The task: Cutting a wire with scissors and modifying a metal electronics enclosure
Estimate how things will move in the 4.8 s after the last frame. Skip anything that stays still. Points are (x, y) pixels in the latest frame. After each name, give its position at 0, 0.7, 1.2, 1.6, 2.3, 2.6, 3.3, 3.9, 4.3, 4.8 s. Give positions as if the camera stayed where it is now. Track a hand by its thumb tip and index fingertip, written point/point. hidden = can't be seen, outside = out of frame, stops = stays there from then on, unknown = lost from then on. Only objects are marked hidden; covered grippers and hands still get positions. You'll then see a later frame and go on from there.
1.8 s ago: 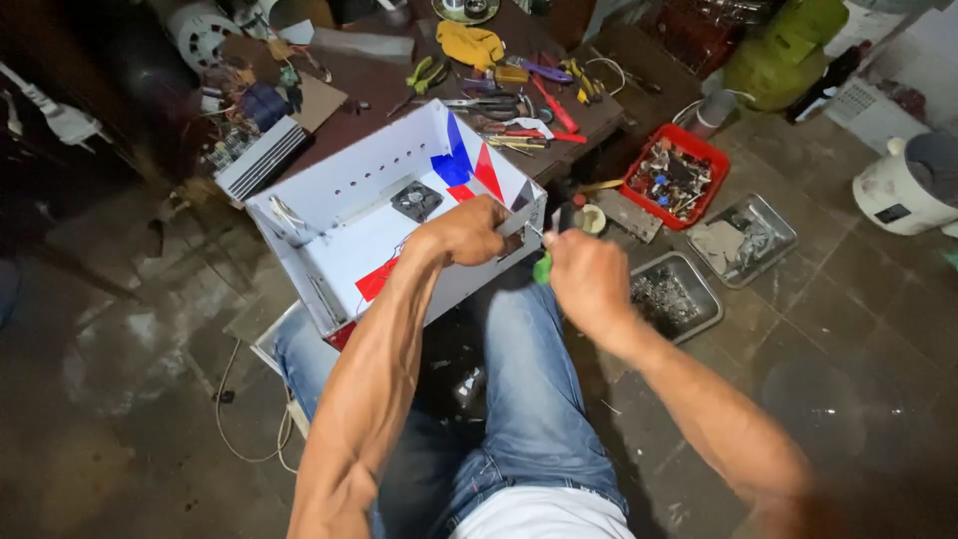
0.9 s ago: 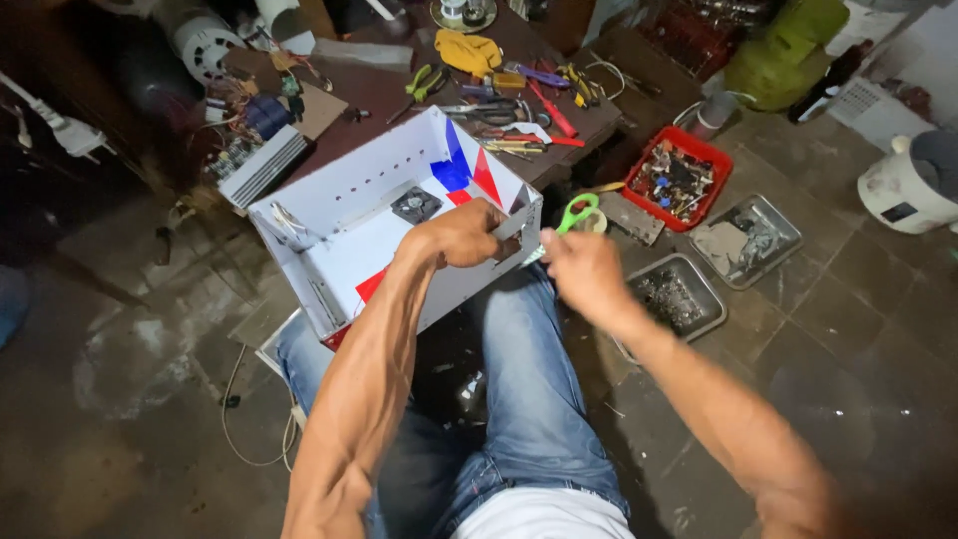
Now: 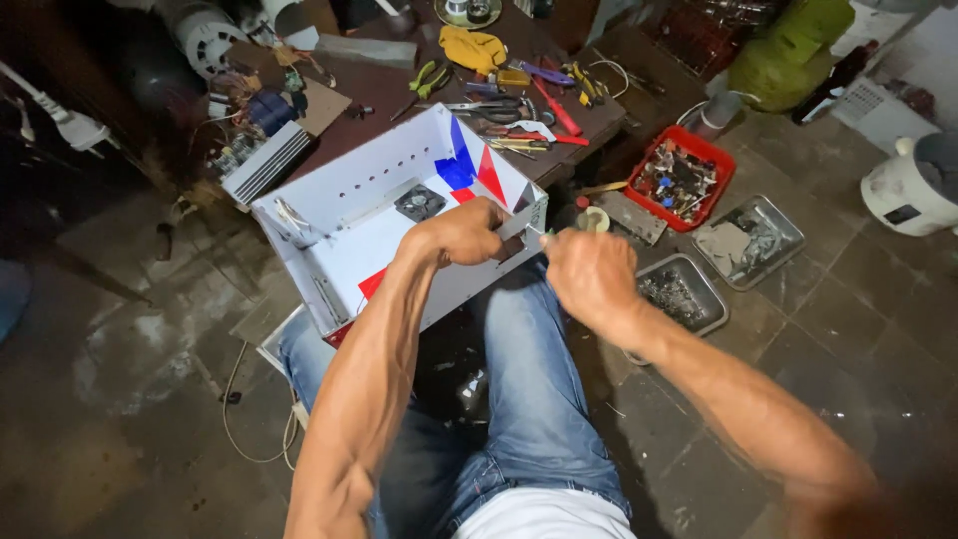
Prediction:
green-handled scissors: (542, 237) (551, 246) (531, 249) (548, 243) (560, 257) (549, 272) (550, 278) (551, 275) stops
left hand: (504, 257)/(511, 249) (510, 255)/(516, 249) (500, 257)/(509, 255) (509, 254)/(512, 254) (500, 266)/(508, 254) (506, 268)/(510, 257) (505, 262)/(507, 246) (543, 189)/(523, 232) (561, 180)/(522, 212) (566, 184)/(524, 212)
right hand: (543, 249)/(564, 269) (574, 254)/(557, 238) (542, 253)/(553, 241) (552, 225)/(552, 248) (551, 247)/(563, 273) (560, 289)/(560, 281) (563, 285)/(560, 278) (547, 270)/(551, 284) (563, 281)/(551, 256) (543, 258)/(548, 280)

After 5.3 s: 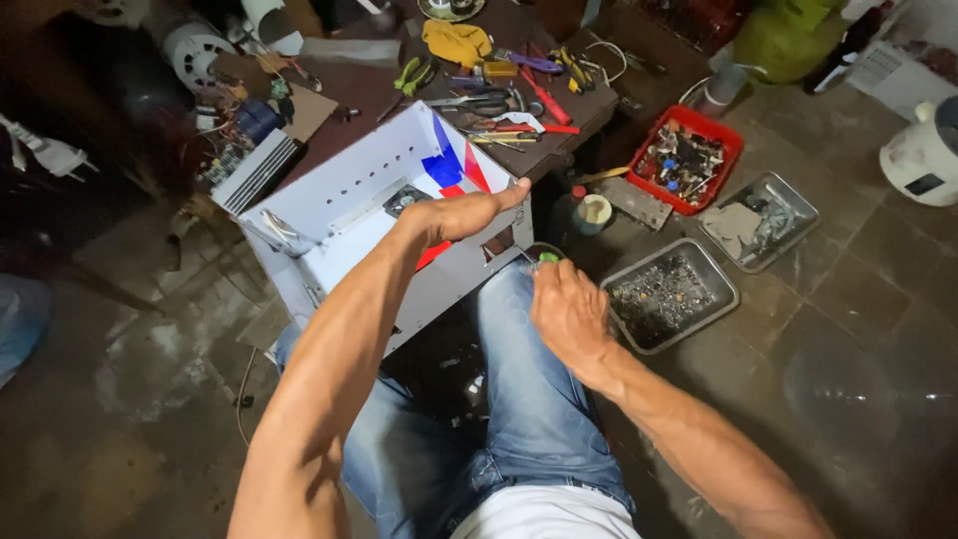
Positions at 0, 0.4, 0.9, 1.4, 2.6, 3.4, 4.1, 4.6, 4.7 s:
green-handled scissors: (540, 262) (533, 269) (517, 260) (537, 269) (508, 262) (533, 293) (501, 288) (512, 285) (515, 286)
left hand: (530, 179)/(502, 211) (523, 183)/(502, 213) (536, 179)/(506, 214) (528, 178)/(501, 214) (536, 183)/(502, 212) (490, 230)/(478, 248) (455, 252)/(462, 249) (464, 257)/(463, 243) (466, 256)/(463, 240)
right hand: (536, 275)/(547, 276) (536, 255)/(539, 277) (519, 277)/(538, 285) (537, 261)/(559, 260) (521, 271)/(531, 264) (523, 308)/(525, 315) (496, 290)/(501, 317) (515, 307)/(534, 269) (513, 309)/(517, 285)

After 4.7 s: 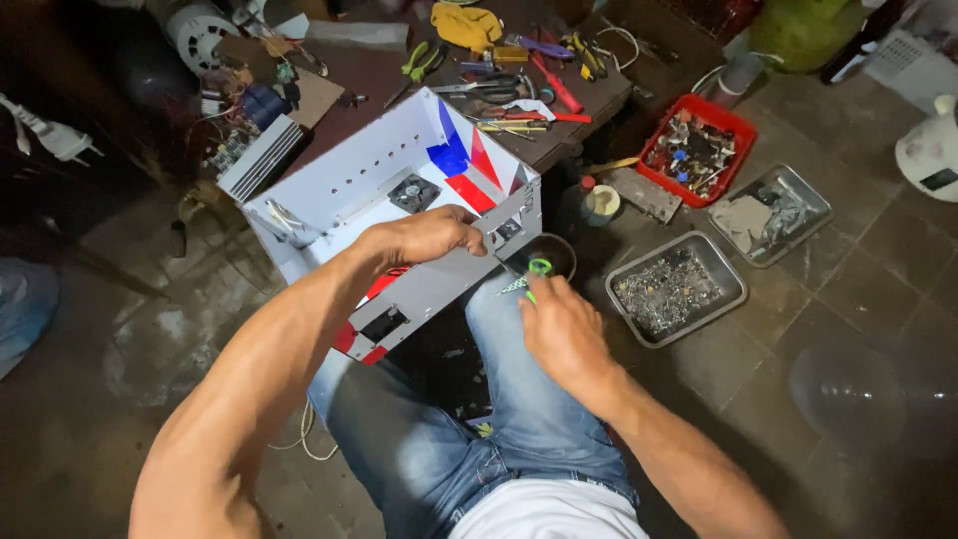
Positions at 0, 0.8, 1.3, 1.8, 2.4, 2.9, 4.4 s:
green-handled scissors: (527, 280) (520, 276) (519, 275) (505, 260) (518, 271) (519, 270) (516, 250)
left hand: (478, 248)/(474, 232) (484, 240)/(488, 235) (485, 244)/(477, 253) (492, 236)/(491, 240) (493, 235)/(494, 240) (503, 216)/(494, 223) (500, 210)/(500, 217)
right hand: (525, 303)/(529, 279) (528, 314)/(534, 267) (517, 259)/(520, 283) (502, 270)/(525, 284) (521, 300)/(531, 259) (518, 249)/(515, 277) (506, 267)/(517, 280)

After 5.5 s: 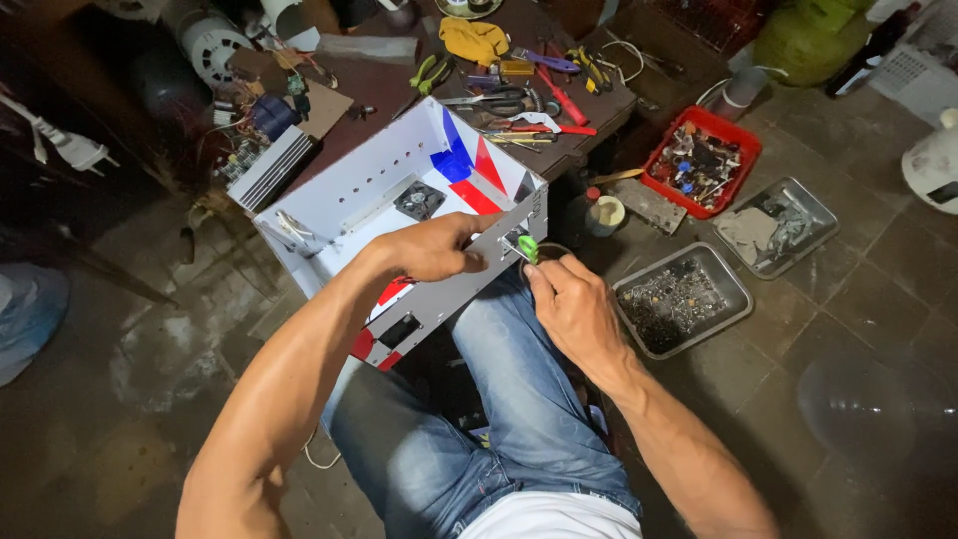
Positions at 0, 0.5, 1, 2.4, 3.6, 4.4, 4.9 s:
green-handled scissors: (525, 250) (528, 263) (531, 257) (528, 242) (527, 257) (531, 251) (548, 260)
left hand: (487, 257)/(514, 240) (485, 260)/(512, 245) (486, 266)/(513, 253) (481, 263)/(505, 248) (482, 265)/(504, 255) stops
right hand: (531, 270)/(536, 280) (521, 259)/(527, 274) (533, 302)/(530, 255) (526, 236)/(526, 269) (539, 297)/(566, 223) (514, 289)/(550, 230) (562, 251)/(554, 272)

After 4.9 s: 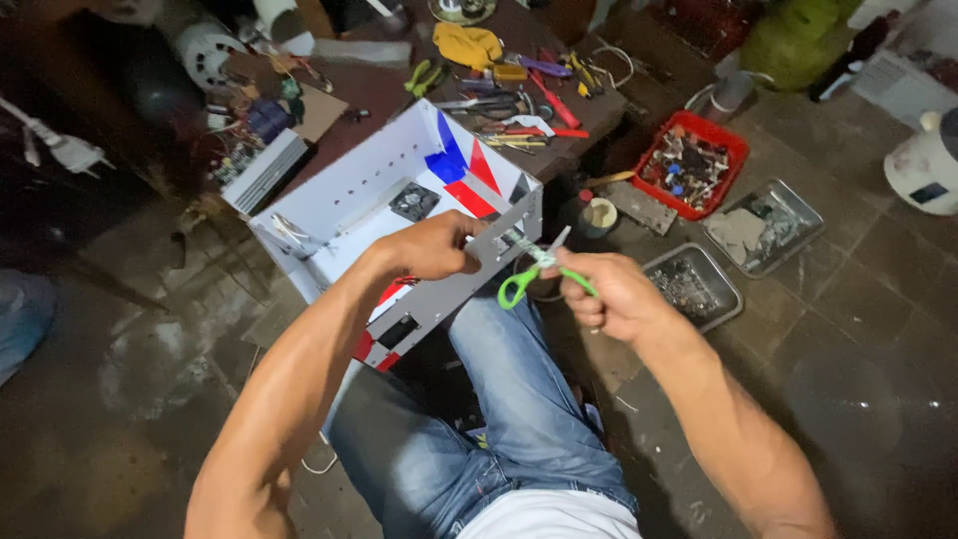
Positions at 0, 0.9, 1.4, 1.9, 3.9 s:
green-handled scissors: (543, 260) (595, 325) (619, 401) (635, 402) (630, 397)
left hand: (482, 264)/(497, 256) (509, 236)/(499, 233) (586, 335)/(576, 336) (576, 353)/(606, 313) (481, 357)/(483, 361)
right hand: (558, 252)/(550, 272) (608, 324)/(601, 338) (632, 385)/(633, 385) (644, 412)/(645, 418) (663, 314)/(663, 314)

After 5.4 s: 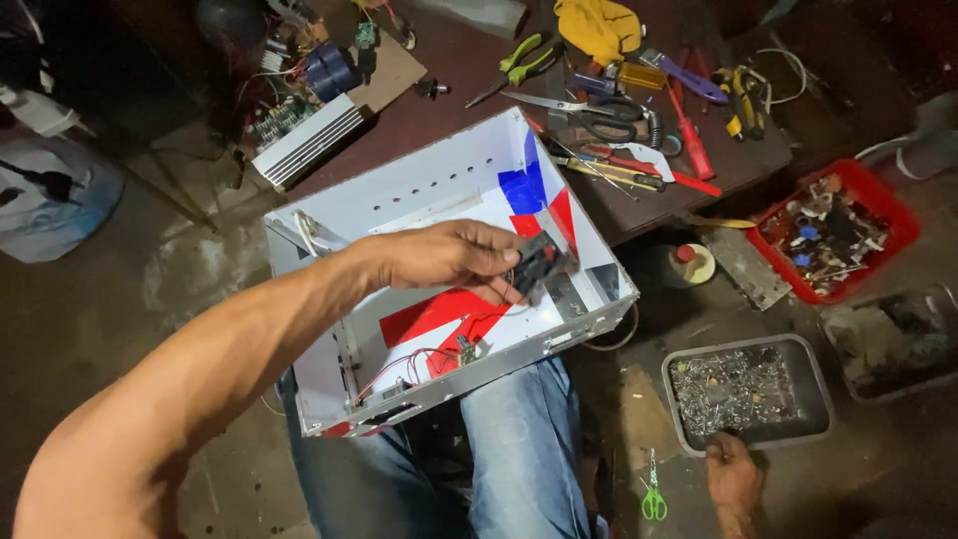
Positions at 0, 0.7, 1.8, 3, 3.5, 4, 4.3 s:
small black cooling fan: (536, 264) (537, 277) (559, 293) (585, 304) (580, 311) stops
small screw: hidden hidden (614, 350) (599, 326) (599, 328) (597, 327) hidden
left hand: (514, 261)/(543, 268) (520, 264)/(529, 293) (563, 298)/(582, 288) (557, 303)/(588, 291) (549, 295)/(578, 284) (550, 302)/(580, 287) (555, 313)/(588, 296)
right hand: (713, 446)/(714, 436) (712, 448)/(715, 430) (621, 360)/(620, 353) (602, 333)/(607, 326) (602, 326)/(604, 333) (597, 326)/(601, 328) (601, 319)/(632, 309)

